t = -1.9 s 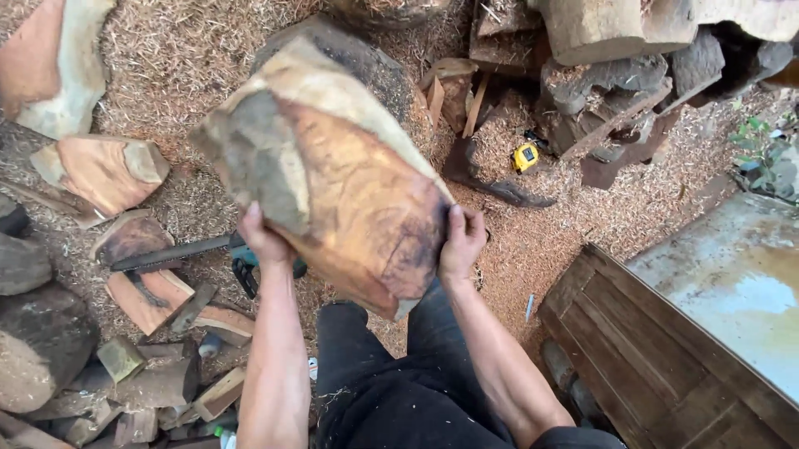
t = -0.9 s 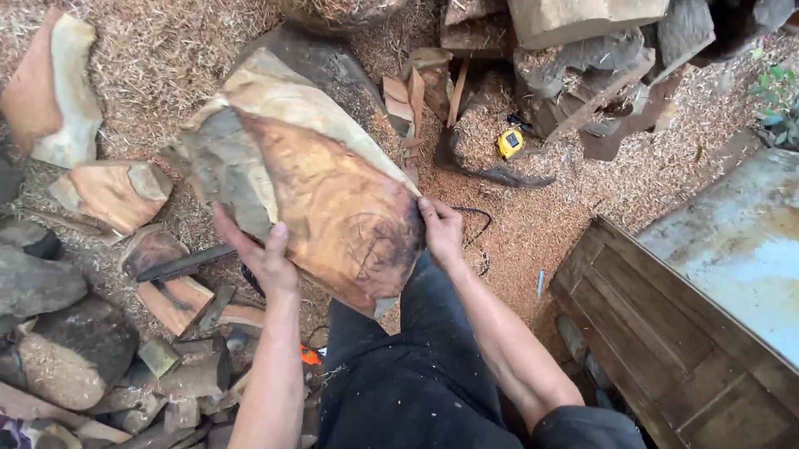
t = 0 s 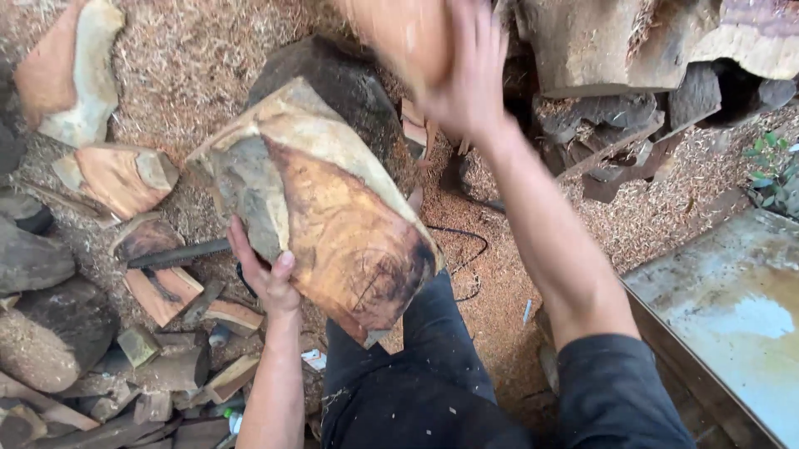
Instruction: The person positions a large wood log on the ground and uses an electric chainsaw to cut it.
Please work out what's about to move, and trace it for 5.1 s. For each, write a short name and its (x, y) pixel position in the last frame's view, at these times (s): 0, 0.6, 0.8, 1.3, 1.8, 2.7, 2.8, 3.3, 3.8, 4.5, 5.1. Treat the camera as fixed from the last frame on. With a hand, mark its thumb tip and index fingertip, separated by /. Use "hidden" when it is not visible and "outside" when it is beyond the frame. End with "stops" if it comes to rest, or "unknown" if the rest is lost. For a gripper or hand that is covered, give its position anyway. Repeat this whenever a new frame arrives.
large wood log: (318, 210) (311, 212) (310, 211) (313, 199) (332, 201) stops
reddish wood slab: hidden (396, 99) (356, 111) (357, 90) (365, 86) stops
teal electric chainsaw: (225, 247) (225, 247) (225, 247) (225, 247) (225, 247) (274, 232) (278, 249) (307, 353) (416, 308) (438, 291) (429, 277)
left hand: (286, 249)/(226, 213) (276, 257)/(224, 215) (269, 259)/(224, 219) (285, 246)/(228, 217) (305, 336)/(282, 315) (261, 246)/(273, 259) (266, 250)/(273, 265) (300, 403)/(301, 401) outside/(436, 438) (517, 428)/(459, 401) (494, 402)/(441, 380)

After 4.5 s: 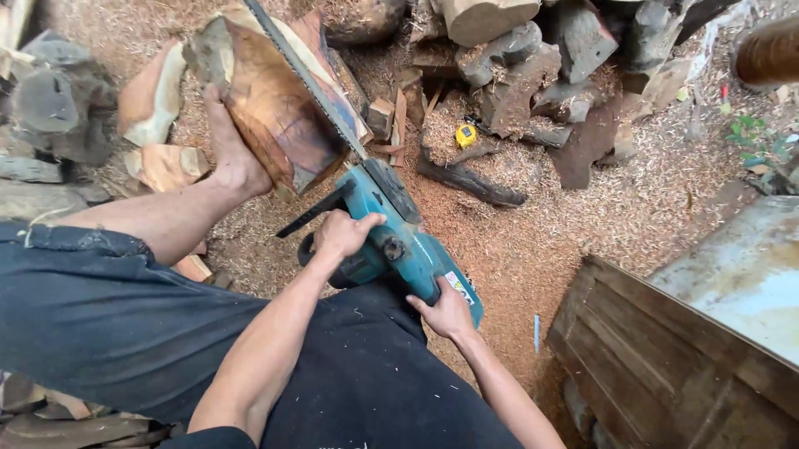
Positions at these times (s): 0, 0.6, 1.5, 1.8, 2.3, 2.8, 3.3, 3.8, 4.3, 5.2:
left hand: (388, 220)/(356, 232) (372, 205)/(346, 221) (372, 197)/(347, 214) (369, 194)/(346, 212) (367, 189)/(340, 210) (367, 189)/(339, 209) (375, 194)/(343, 209) (397, 193)/(358, 210) (403, 199)/(361, 207) (402, 202)/(368, 211)
right hand: (410, 296)/(432, 284) (405, 286)/(422, 274) (410, 288)/(423, 277) (407, 288)/(421, 279) (404, 287)/(418, 280) (399, 292)/(413, 285) stops

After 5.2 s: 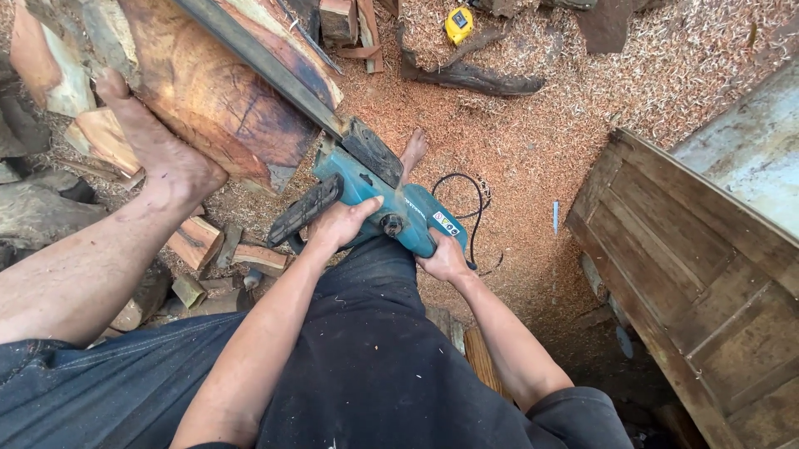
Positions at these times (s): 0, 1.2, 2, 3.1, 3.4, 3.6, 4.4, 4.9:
left hand: (389, 205)/(352, 202) (378, 200)/(342, 203) (374, 200)/(334, 205) (392, 194)/(345, 202) (389, 195)/(350, 203) (389, 193)/(354, 200) (392, 194)/(373, 203) (394, 190)/(378, 206)

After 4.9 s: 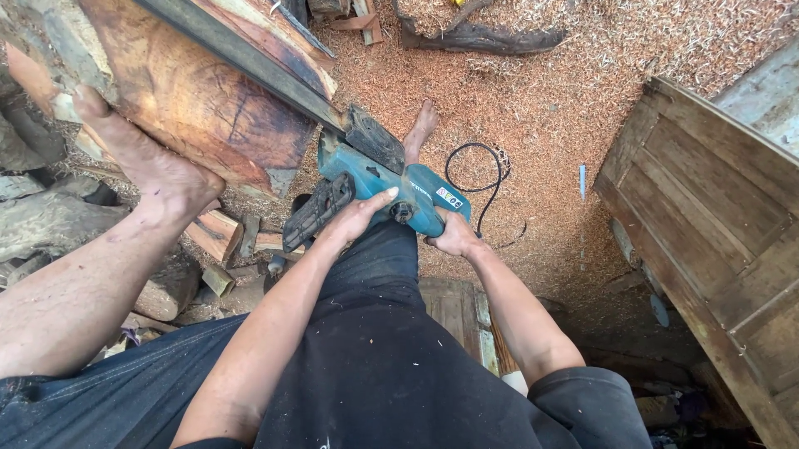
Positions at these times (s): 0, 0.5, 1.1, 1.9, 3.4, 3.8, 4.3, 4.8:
left hand: (403, 187)/(389, 200) (408, 187)/(395, 197) (413, 189)/(397, 187) (410, 185)/(399, 183) (424, 164)/(384, 175) (423, 156)/(379, 166) (421, 147)/(376, 163) (418, 145)/(371, 158)
right hand: (425, 243)/(428, 225) (421, 240)/(424, 221) (416, 232)/(417, 209) (413, 222)/(413, 196) (418, 192)/(421, 177) (418, 188)/(420, 173) (422, 177)/(418, 164) (424, 172)/(418, 159)

